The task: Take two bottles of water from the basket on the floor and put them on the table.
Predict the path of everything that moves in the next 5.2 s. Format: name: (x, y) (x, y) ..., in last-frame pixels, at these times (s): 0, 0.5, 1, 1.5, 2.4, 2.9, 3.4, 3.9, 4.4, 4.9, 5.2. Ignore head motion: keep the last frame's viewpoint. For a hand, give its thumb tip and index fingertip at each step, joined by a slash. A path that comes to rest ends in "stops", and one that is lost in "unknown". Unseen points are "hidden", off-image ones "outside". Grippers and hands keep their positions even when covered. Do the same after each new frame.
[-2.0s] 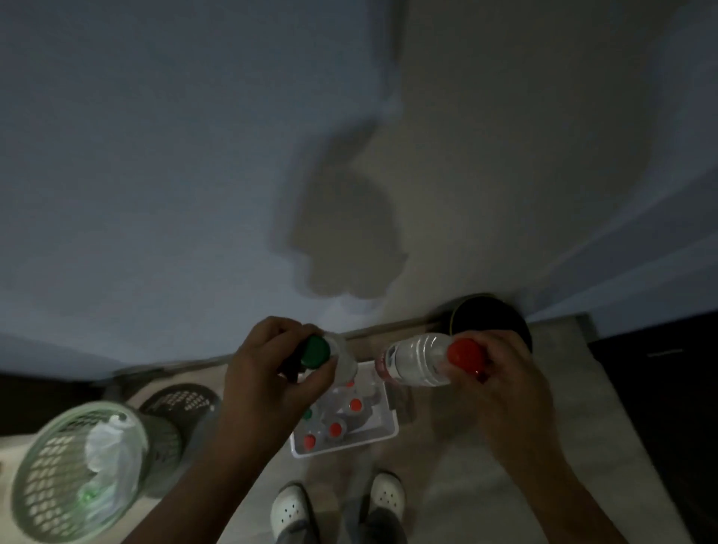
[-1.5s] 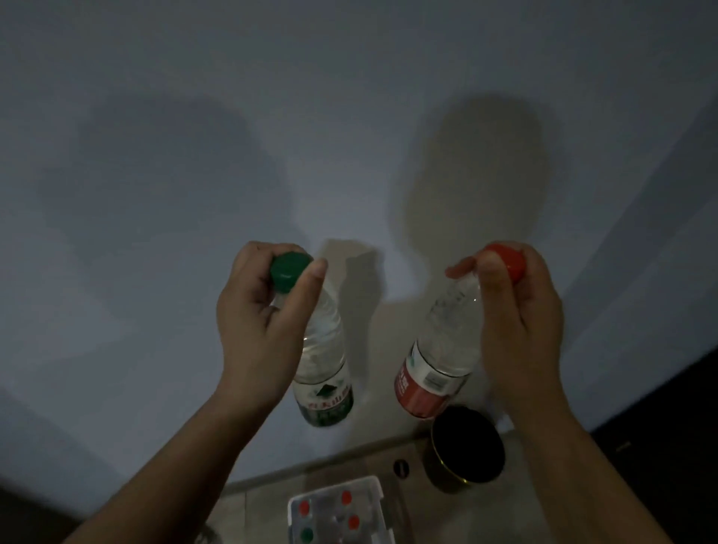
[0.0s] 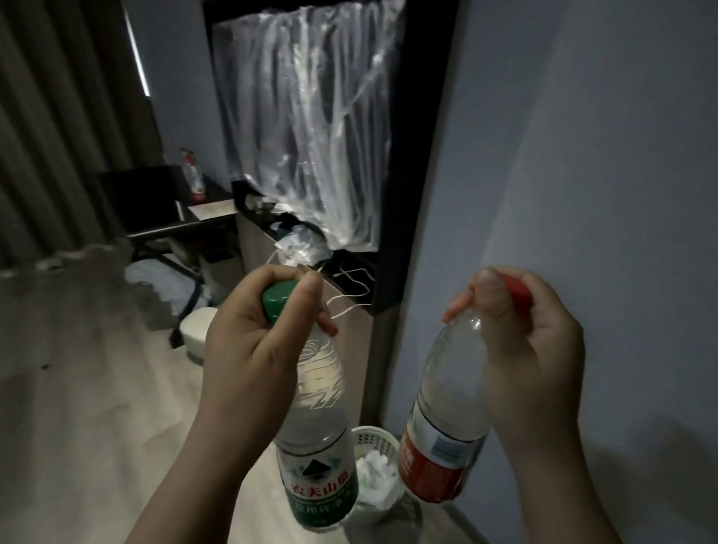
green-capped water bottle: (311, 413) (93, 319) (66, 219) (24, 173) (46, 138) (52, 123) (96, 126) (126, 136) (150, 147) (160, 151) (158, 151)
red-capped water bottle with red label: (458, 398) (235, 299) (159, 216) (107, 184) (102, 152) (102, 146) (136, 150) (157, 165) (176, 178) (181, 182) (180, 183)
left hand: (317, 274)/(325, 301) (46, 210)/(79, 234) (31, 136)/(48, 155) (1, 113)/(13, 128) (38, 102)/(43, 110) (56, 101)/(58, 108) (105, 114)/(106, 118) (141, 133)/(139, 134) (165, 148)/(163, 148) (174, 154)/(172, 153) (172, 155)/(172, 153)
right hand: (495, 277)/(466, 300) (187, 194)/(191, 215) (120, 135)/(122, 155) (68, 119)/(72, 135) (76, 106)/(79, 117) (79, 107)/(85, 113) (118, 120)/(123, 122) (144, 136)/(149, 138) (165, 151)/(169, 151) (171, 157)/(175, 155) (166, 150)/(172, 149)

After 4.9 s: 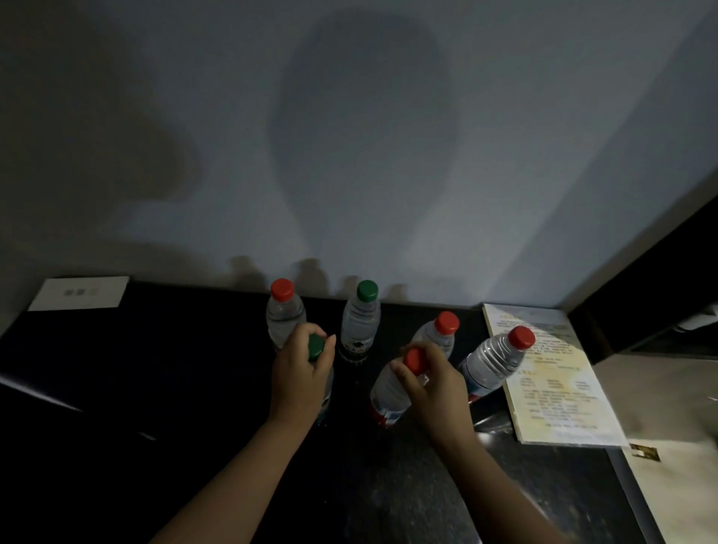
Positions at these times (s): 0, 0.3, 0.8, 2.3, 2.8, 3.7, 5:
green-capped water bottle: (321, 384) (320, 392) (353, 443) hidden hidden hidden hidden
left hand: (333, 337)/(325, 343) (341, 347)/(339, 343) (539, 392)/(549, 381) outside outside outside outside
right hand: (393, 366)/(403, 349) (430, 372)/(437, 346) (707, 462)/(714, 438) unknown

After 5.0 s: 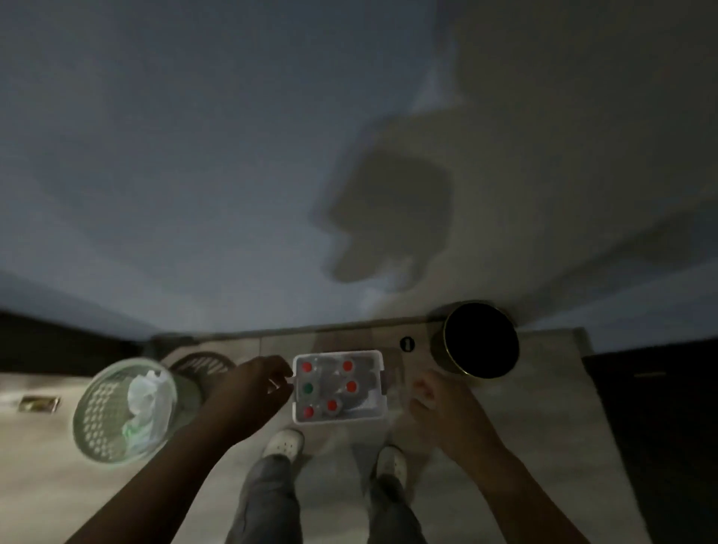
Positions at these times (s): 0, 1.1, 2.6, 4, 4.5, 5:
green-capped water bottle: (310, 389) (310, 389) (202, 433) hidden hidden hidden
left hand: (294, 381)/(295, 372) (312, 398)/(305, 387) (217, 408)/(204, 373) unknown
right hand: (406, 402)/(411, 401) (349, 395)/(349, 380) (326, 400)/(338, 367) unknown

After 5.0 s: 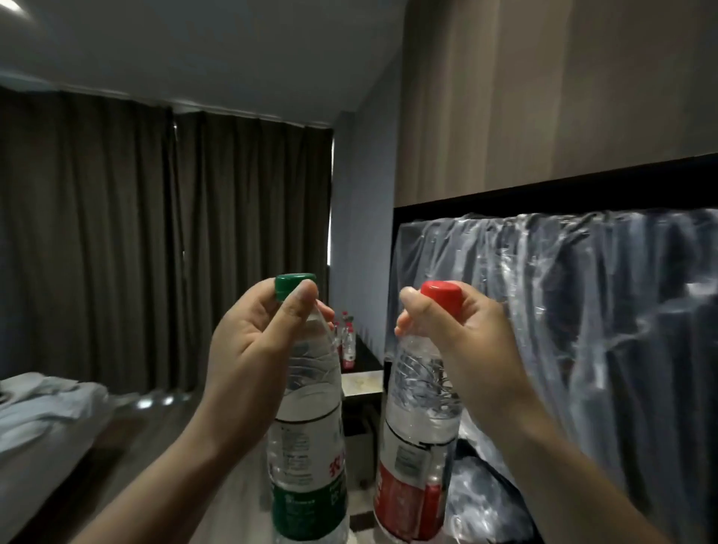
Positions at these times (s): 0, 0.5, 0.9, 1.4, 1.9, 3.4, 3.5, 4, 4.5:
green-capped water bottle: (305, 413) (209, 313) (223, 286) (238, 266) (248, 258) (313, 298) (315, 304) (320, 320) (320, 321)
red-capped water bottle with red label: (421, 415) (275, 321) (264, 294) (268, 272) (271, 263) (315, 302) (317, 306) (322, 323) (321, 329)
left hand: (309, 290)/(327, 308) (218, 259)/(229, 270) (229, 251)/(236, 259) (241, 240)/(246, 247) (253, 238)/(257, 243) (321, 293)/(322, 292) (322, 300)/(322, 299) (325, 318)/(327, 317) (324, 320)/(325, 318)
right hand: (404, 290)/(403, 305) (274, 265)/(277, 274) (265, 256)/(267, 263) (268, 245)/(269, 249) (274, 241)/(275, 245) (323, 294)/(323, 297) (324, 300)/(325, 303) (328, 319)/(329, 319) (326, 327)/(328, 325)

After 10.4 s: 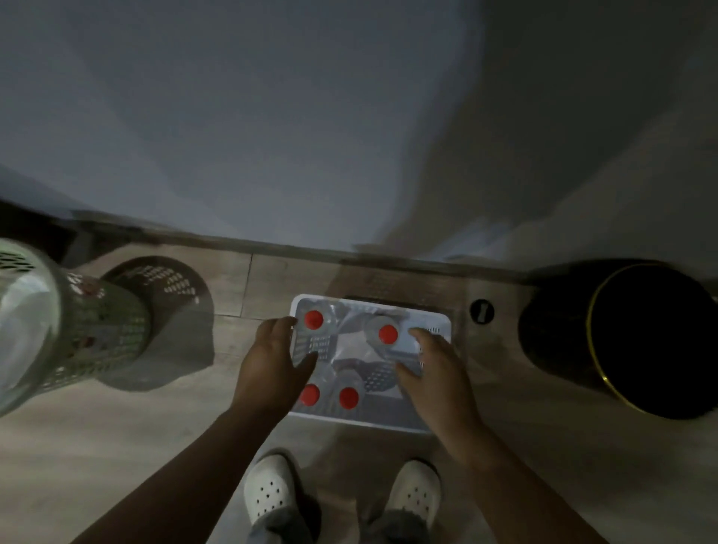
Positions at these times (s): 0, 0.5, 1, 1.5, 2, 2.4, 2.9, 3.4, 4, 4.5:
red-capped water bottle with landscape label: (384, 335) (384, 335) (390, 344) (654, 313) hidden hidden hidden hidden hidden hidden
left hand: (316, 354)/(296, 320) (327, 328)/(310, 306) (324, 340)/(311, 331) unknown
right hand: (392, 361)/(406, 325) (379, 339)/(384, 317) (387, 352)/(400, 335) unknown

